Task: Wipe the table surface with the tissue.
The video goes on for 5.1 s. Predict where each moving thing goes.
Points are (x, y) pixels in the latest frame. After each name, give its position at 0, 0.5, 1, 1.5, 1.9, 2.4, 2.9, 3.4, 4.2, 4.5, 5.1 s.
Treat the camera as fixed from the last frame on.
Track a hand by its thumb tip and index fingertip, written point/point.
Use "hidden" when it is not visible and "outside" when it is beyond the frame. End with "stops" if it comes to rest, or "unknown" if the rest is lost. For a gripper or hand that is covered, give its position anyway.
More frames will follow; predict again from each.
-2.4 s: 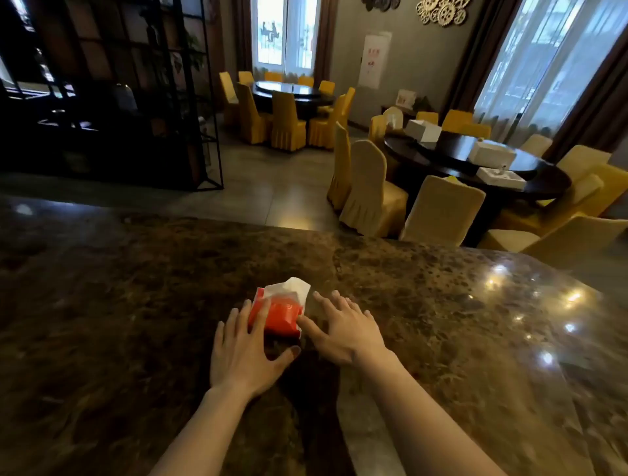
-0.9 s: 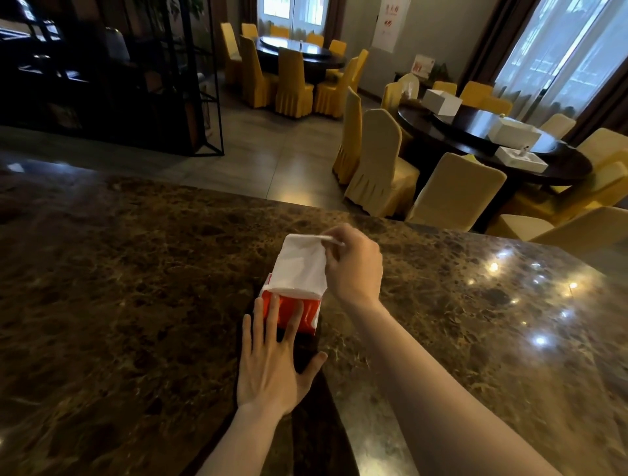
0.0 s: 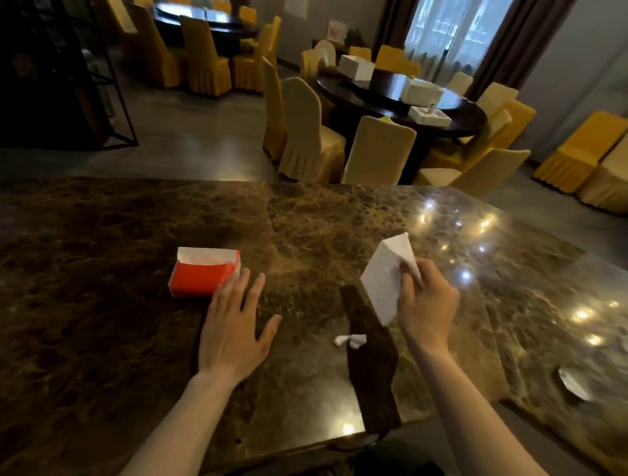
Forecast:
white paper tissue: (387, 276) (353, 331) (357, 324) (346, 325) (329, 331) (333, 331) (326, 333) (349, 325) (384, 304) (354, 304) (364, 305)
left hand: (277, 313)/(258, 273) (288, 325)/(271, 291) stops
right hand: (405, 269)/(402, 263) (355, 327)/(353, 314) (370, 326)/(360, 319) (351, 357)/(334, 321) (332, 359)/(326, 327) (312, 358)/(320, 324) (309, 359)/(313, 328) (363, 334)/(355, 337) (397, 307)/(393, 299) (361, 318)/(354, 306) (372, 319)/(366, 313)

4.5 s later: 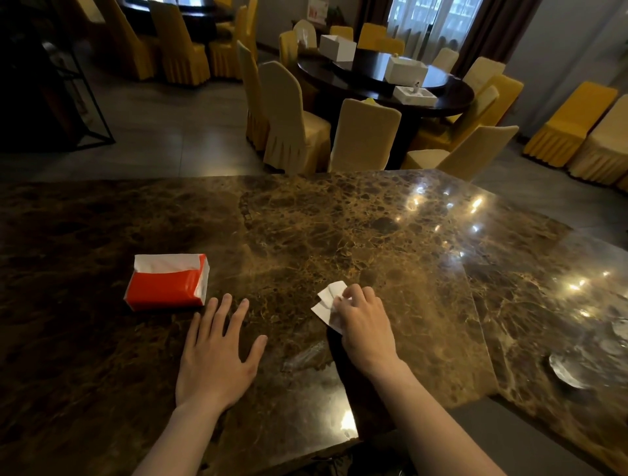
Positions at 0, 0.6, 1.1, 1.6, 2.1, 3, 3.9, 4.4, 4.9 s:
white paper tissue: (332, 304) (342, 305) (340, 310) (283, 355) (284, 350) (333, 322) (349, 327) (348, 331) (346, 323)
right hand: (341, 318)/(332, 306) (352, 318)/(345, 312) (345, 321)/(343, 322) (279, 403)/(274, 385) (281, 387)/(278, 372) (331, 342)/(330, 332) (356, 343)/(346, 336) (354, 345)/(345, 341) (359, 336)/(350, 336)

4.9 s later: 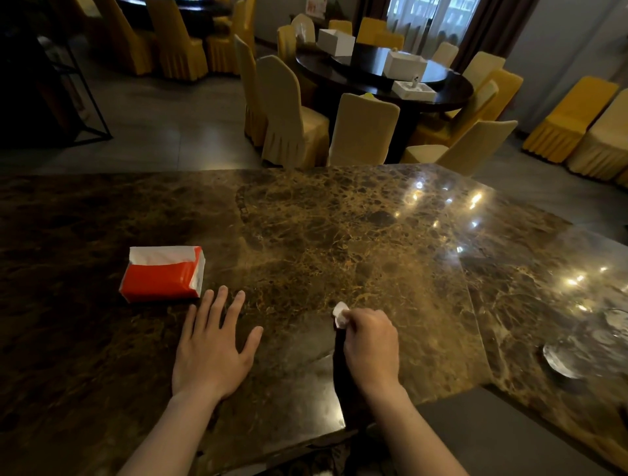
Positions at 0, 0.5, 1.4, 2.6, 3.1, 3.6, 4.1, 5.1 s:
white paper tissue: (341, 314) (339, 301) (302, 344) (304, 317) (295, 337) (319, 331) (340, 315) (300, 333)
right hand: (354, 326)/(344, 327) (349, 313)/(339, 308) (310, 362)/(300, 359) (315, 331)/(303, 326) (302, 354)/(289, 342) (325, 347)/(315, 342) (342, 323)/(338, 302) (306, 332)/(303, 319)

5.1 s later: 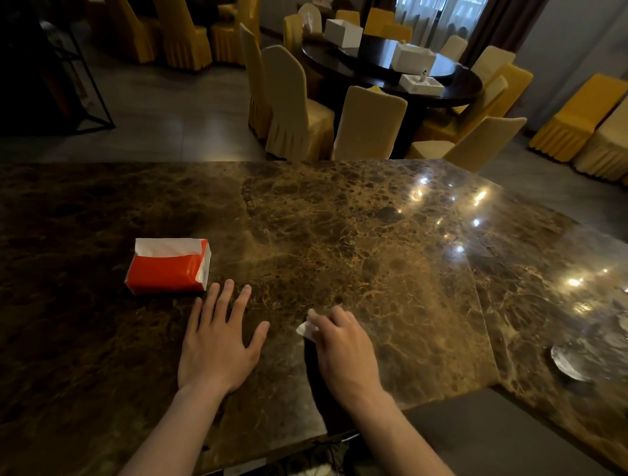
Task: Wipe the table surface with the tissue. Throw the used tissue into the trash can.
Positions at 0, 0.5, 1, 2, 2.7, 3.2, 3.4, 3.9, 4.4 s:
white paper tissue: (307, 330) (340, 311) (351, 324) (303, 361) (350, 350) (297, 381) (218, 458) outside outside
left hand: (263, 319)/(244, 283) (263, 319)/(245, 283) (263, 320)/(245, 283) (263, 319)/(244, 283) (268, 327)/(246, 283) (224, 365)/(195, 313) (203, 384)/(177, 328) stops
right hand: (313, 329)/(310, 315) (346, 312)/(343, 315) (358, 334)/(353, 340) (312, 375)/(316, 378) (358, 354)/(355, 338) (307, 381)/(303, 363) (234, 458)/(220, 442) outside outside

